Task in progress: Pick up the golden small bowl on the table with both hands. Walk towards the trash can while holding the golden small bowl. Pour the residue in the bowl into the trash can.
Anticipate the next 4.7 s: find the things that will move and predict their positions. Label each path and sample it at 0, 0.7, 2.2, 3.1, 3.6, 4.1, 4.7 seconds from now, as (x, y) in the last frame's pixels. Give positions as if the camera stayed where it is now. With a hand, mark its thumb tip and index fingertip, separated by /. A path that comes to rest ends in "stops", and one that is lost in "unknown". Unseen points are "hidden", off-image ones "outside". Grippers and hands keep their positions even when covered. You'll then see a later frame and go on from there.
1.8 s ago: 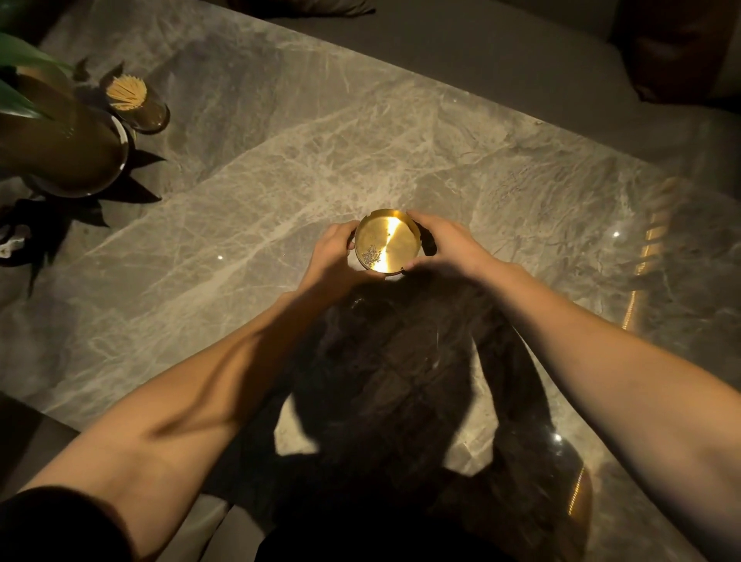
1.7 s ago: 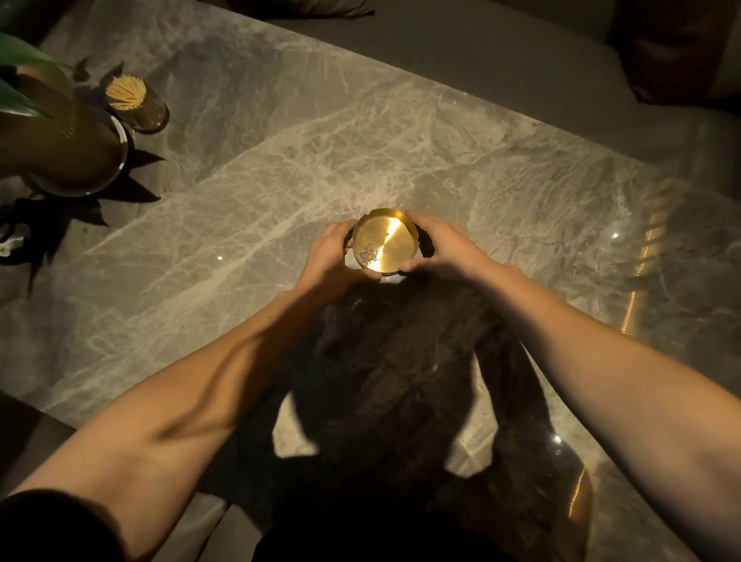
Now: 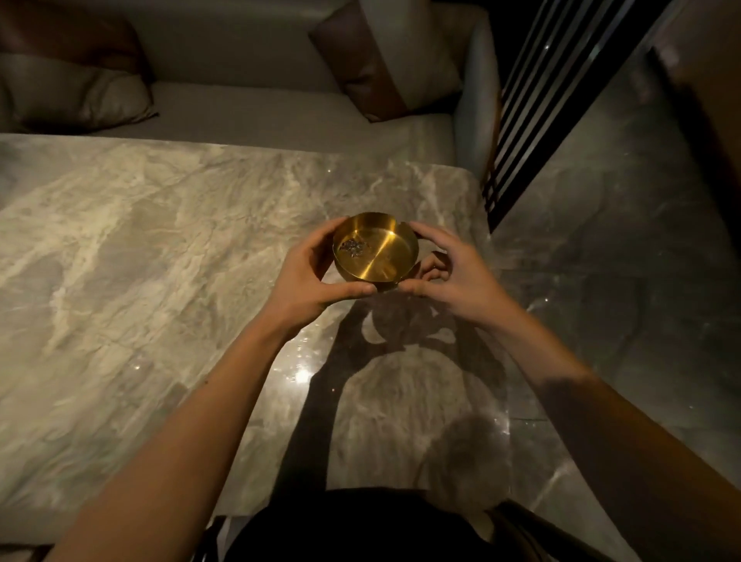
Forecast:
small golden metal bowl: (375, 248) (402, 248) (545, 319) (496, 348) (482, 352) stops
left hand: (370, 298)/(350, 227) (398, 297)/(382, 220) (547, 329)/(538, 314) (493, 344)/(485, 347) (475, 345)/(474, 351) (467, 341)/(467, 350) (484, 367)/(461, 343)
right hand: (402, 292)/(408, 228) (414, 293)/(438, 224) (558, 330)/(552, 316) (506, 348)/(506, 349) (491, 353)/(489, 354) (487, 357)/(485, 350) (487, 352)/(483, 347)

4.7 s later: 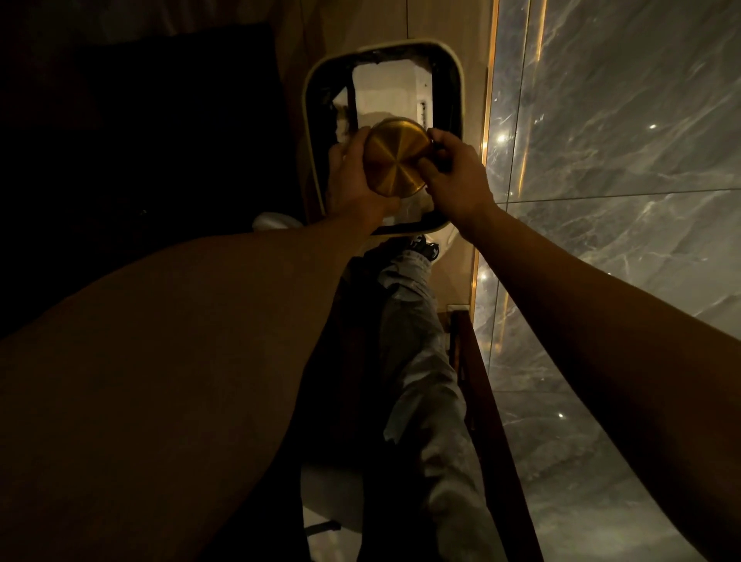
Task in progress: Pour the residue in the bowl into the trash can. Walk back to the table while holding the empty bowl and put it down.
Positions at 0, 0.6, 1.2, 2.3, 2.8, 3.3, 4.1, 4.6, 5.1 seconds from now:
small golden metal bowl: (398, 156) (405, 157) (406, 159) (396, 159) (389, 161) (394, 172) (399, 149) (407, 148) (417, 149)
left hand: (409, 199)/(363, 131) (412, 204)/(378, 116) (429, 208)/(385, 122) (422, 203)/(388, 134) (424, 201)/(389, 127) (423, 217)/(389, 145) (422, 198)/(394, 118) (423, 195)/(379, 116) (422, 126)/(413, 143)
right hand: (416, 160)/(415, 140) (421, 152)/(422, 140) (426, 161)/(438, 119) (404, 179)/(397, 124) (402, 178)/(397, 122) (413, 189)/(407, 137) (415, 167)/(412, 107) (438, 150)/(429, 128) (456, 132)/(439, 139)

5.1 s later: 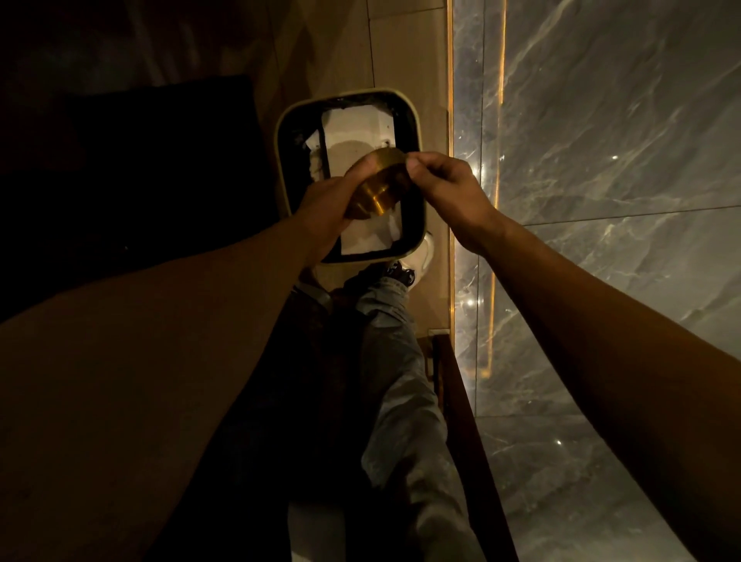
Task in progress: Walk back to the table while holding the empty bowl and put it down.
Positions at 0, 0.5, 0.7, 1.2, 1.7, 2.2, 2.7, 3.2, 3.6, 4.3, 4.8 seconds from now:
small golden metal bowl: (379, 182) (390, 150) (415, 104) hidden hidden hidden hidden hidden hidden outside outside
left hand: (380, 162)/(376, 177) (332, 97)/(345, 107) (341, 40)/outside unknown
right hand: (411, 167)/(398, 173) (447, 141)/(443, 123) (510, 94)/(502, 60) unknown

